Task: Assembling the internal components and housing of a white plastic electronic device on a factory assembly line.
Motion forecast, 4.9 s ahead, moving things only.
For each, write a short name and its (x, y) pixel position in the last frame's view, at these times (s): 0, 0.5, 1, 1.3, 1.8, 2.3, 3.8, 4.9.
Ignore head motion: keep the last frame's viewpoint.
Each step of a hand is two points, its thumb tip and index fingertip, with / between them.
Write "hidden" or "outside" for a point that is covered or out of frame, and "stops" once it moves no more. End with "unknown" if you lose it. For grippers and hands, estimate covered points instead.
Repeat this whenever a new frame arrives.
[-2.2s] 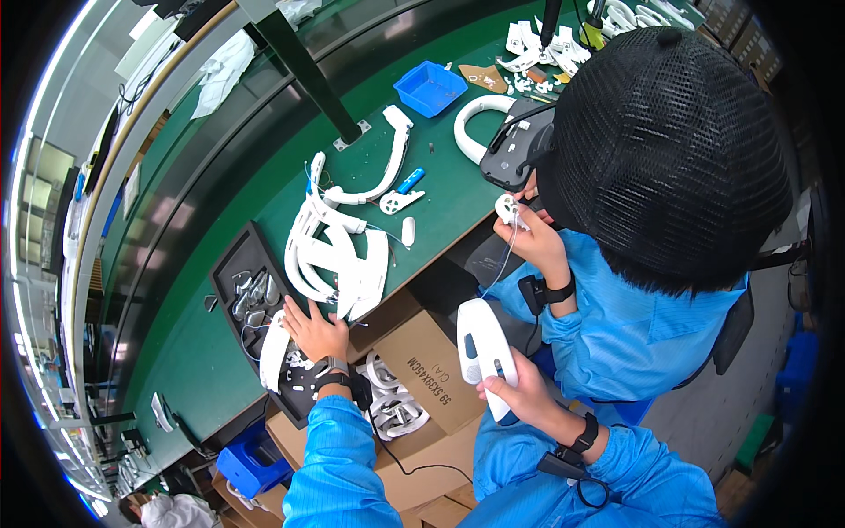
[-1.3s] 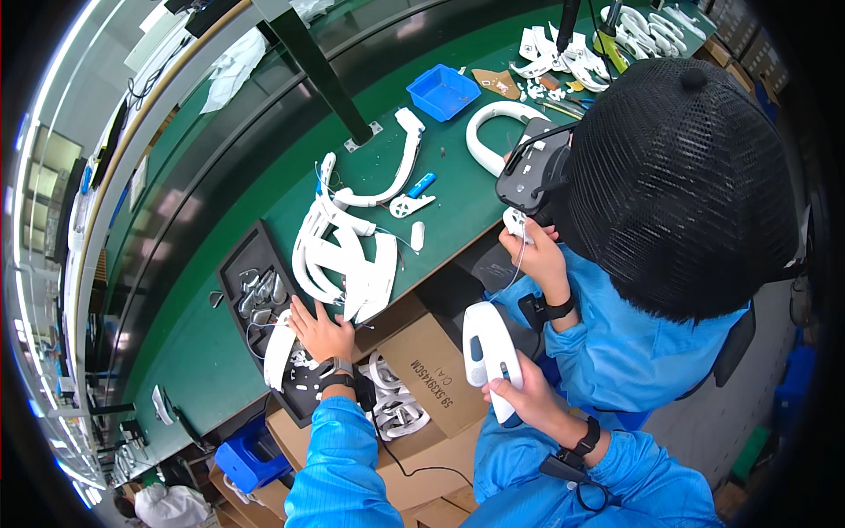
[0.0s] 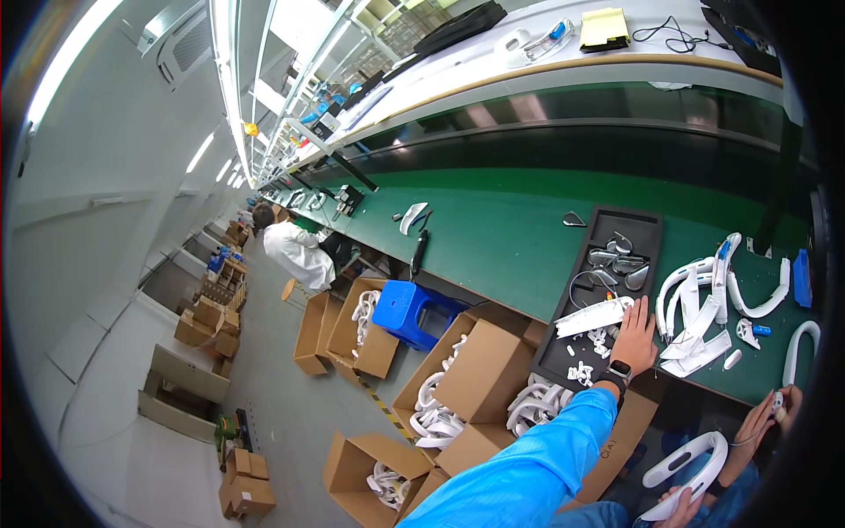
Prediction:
right hand: (683, 486)/(695, 473) (683, 502)/(702, 479) (686, 492)/(697, 478) (687, 489)/(698, 475) (688, 486)/(700, 472) (689, 498)/(695, 492) (674, 490)/(684, 477) (671, 487)/(684, 471)

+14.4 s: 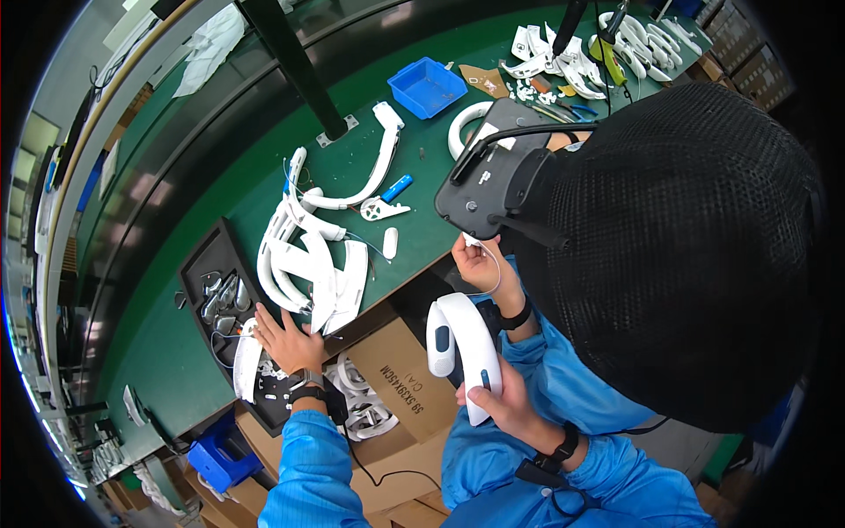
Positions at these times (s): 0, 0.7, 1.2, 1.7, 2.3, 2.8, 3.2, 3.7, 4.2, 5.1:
white U-shaped neck fan: (475, 341) (462, 355) (454, 358) (456, 359) (449, 361) (448, 359) (455, 352) (462, 349) stops
right hand: (470, 391)/(469, 365) (459, 404)/(457, 380) (450, 405)/(449, 374) (451, 407)/(450, 371) (445, 408)/(445, 379) (446, 406)/(444, 381) (452, 399)/(451, 377) (459, 397)/(458, 374) stops

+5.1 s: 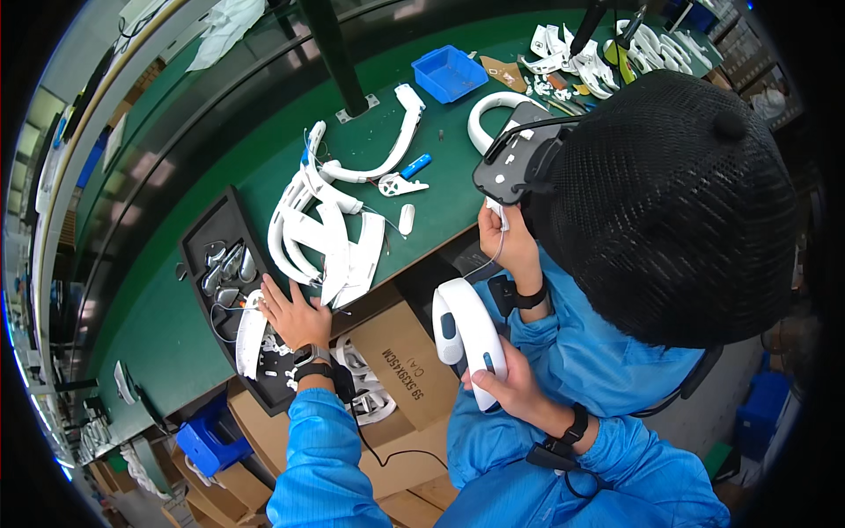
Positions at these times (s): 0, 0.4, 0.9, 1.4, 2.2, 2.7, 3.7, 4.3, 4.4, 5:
white U-shaped neck fan: (477, 327) (478, 324) (477, 324) (480, 326) (476, 351) (480, 349) (489, 353) (496, 352) stops
left hand: (311, 302)/(291, 281) (311, 303)/(291, 281) (311, 306)/(291, 283) (311, 306)/(290, 285) (307, 320)/(291, 294) stops
right hand: (473, 374)/(471, 352) (475, 372)/(473, 345) (477, 370)/(472, 346) (478, 372)/(475, 346) (485, 378)/(466, 376) (487, 387)/(470, 374) (498, 372)/(473, 377) (504, 367)/(481, 368) stops

